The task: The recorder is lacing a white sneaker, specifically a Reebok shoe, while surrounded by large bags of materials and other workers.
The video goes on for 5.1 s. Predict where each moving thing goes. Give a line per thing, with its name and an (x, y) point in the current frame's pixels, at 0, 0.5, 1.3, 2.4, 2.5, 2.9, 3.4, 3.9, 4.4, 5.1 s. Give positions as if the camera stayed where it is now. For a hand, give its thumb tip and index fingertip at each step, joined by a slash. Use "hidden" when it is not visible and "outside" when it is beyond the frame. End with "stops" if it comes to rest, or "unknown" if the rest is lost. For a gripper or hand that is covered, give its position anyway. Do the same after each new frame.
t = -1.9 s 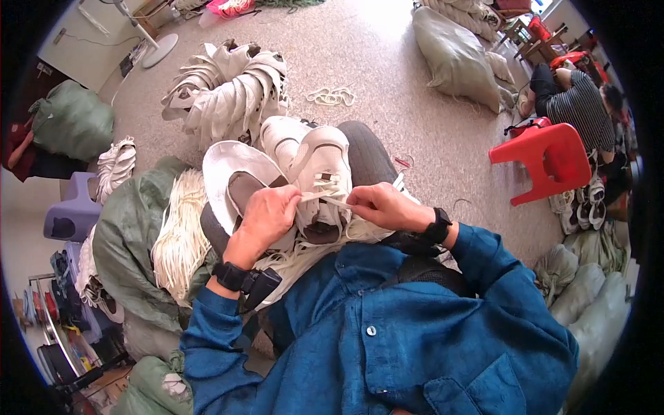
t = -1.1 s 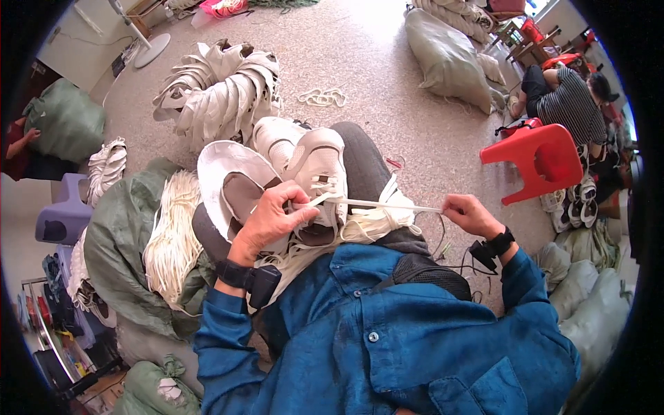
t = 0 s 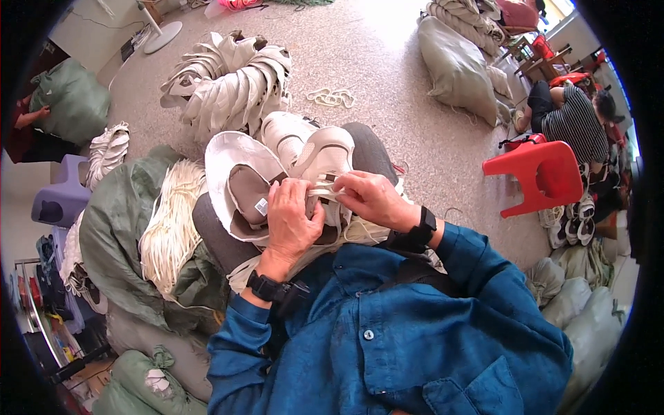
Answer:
white sneaker upper: (323, 179) (324, 179) (325, 179) (326, 181) (323, 181) (323, 180) (328, 200) (324, 179) stops
white flat shoelace: (325, 191) (325, 190) (332, 196) (333, 198) (330, 198) (322, 205) (275, 197) (312, 190) (326, 193) (308, 188)
left hand: (316, 202)/(310, 186) (318, 204)/(310, 187) (316, 215)/(304, 187) (315, 225)/(320, 223) (315, 225)/(319, 221) (329, 212)/(331, 202) (322, 191)/(329, 187) (325, 195)/(333, 186) stops
right hand: (342, 197)/(339, 188) (343, 200)/(342, 192) (350, 212)/(357, 207) (368, 215)/(366, 213) (367, 219)/(364, 218) (342, 223)/(347, 225) (296, 186)/(304, 188) (344, 199)/(350, 201) (391, 207)/(399, 204) (330, 188)/(329, 182)

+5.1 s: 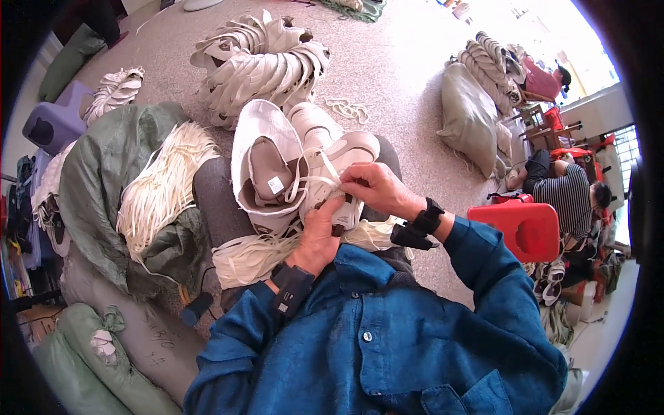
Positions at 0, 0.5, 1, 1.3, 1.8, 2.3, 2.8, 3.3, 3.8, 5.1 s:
white flat shoelace: (324, 181) (315, 183) (331, 185) (336, 187) (352, 203) (345, 193) (347, 193) (350, 196) (359, 198) (377, 205)
left hand: (339, 196)/(341, 188) (336, 199)/(341, 194) (337, 197)/(344, 193) (337, 197)/(344, 194) (332, 205)/(340, 196) (341, 219)/(341, 207) (338, 219)/(340, 209) (336, 217)/(340, 208) (338, 217)/(341, 209) (329, 210)/(334, 202)
right hand: (345, 187)/(345, 182) (344, 196)/(349, 193) (356, 192)/(363, 192) (354, 208)/(364, 208) (455, 235)/(458, 236) (362, 212)/(363, 212) (357, 227)/(359, 225) (370, 203)/(360, 216) (415, 186)/(404, 199) (537, 161)/(528, 155)

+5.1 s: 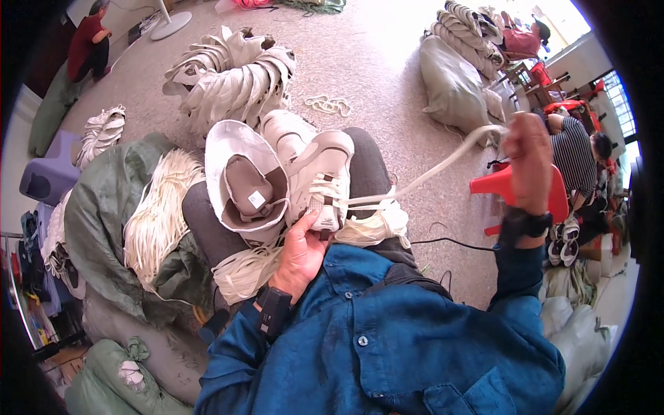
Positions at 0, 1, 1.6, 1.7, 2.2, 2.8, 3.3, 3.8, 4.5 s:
white flat shoelace: (358, 199) (327, 197) (326, 195) (326, 195) (328, 191) (323, 189) (324, 189) (320, 186) (295, 186)
left hand: (314, 211)/(319, 202) (310, 211)/(317, 204) (318, 216)/(320, 204) (317, 215)/(321, 203) (318, 210)/(324, 203) (319, 210)/(327, 201) (318, 201)/(325, 195) (321, 202)/(329, 191) (322, 218)/(330, 211)
right hand: (522, 120)/(511, 116) (339, 208)/(339, 207) (342, 210)/(344, 213) (343, 209)/(345, 212) (347, 209)/(349, 211) (337, 206)/(342, 206) (340, 202)/(342, 199) (332, 204)/(332, 197) (217, 126)/(226, 131)

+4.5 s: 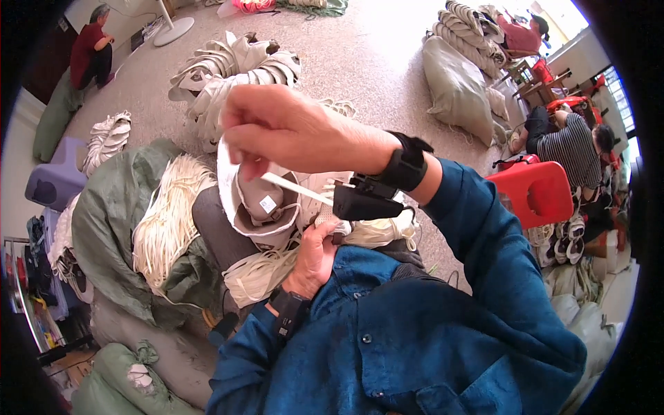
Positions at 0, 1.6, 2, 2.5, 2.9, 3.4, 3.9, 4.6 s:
white sneaker upper: (322, 192) (327, 187) (329, 182) (320, 168) (322, 170) (319, 170) stops
white flat shoelace: (309, 193) (327, 195) (333, 193) (323, 176) (334, 176) (330, 180) (321, 179) (318, 180)
left hand: (332, 222)/(340, 215) (302, 201)/(304, 199) (325, 225)/(327, 201) (295, 199)/(305, 184) (307, 206)/(311, 188) (332, 201)/(334, 190) stops
right hand: (232, 135)/(241, 141) (355, 224)/(364, 224) (342, 230)/(360, 220) (345, 199)/(353, 198) (428, 159)/(422, 174) (479, 155)/(472, 150) (349, 190)/(349, 196) (345, 190)/(349, 189)

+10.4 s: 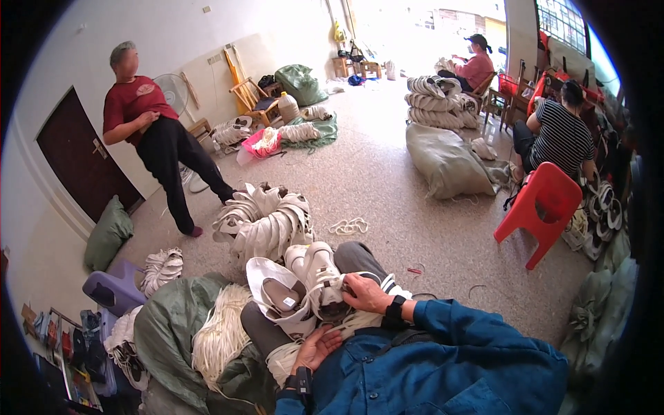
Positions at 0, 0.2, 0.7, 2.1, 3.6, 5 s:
white sneaker upper: (325, 281) (325, 282) (325, 282) (326, 277) (324, 280) (319, 263)
right hand: (346, 293)/(346, 283) (346, 293)/(346, 282) (346, 293)/(347, 282) (353, 279)/(352, 275) (343, 296)/(351, 291) (324, 285)/(320, 276)

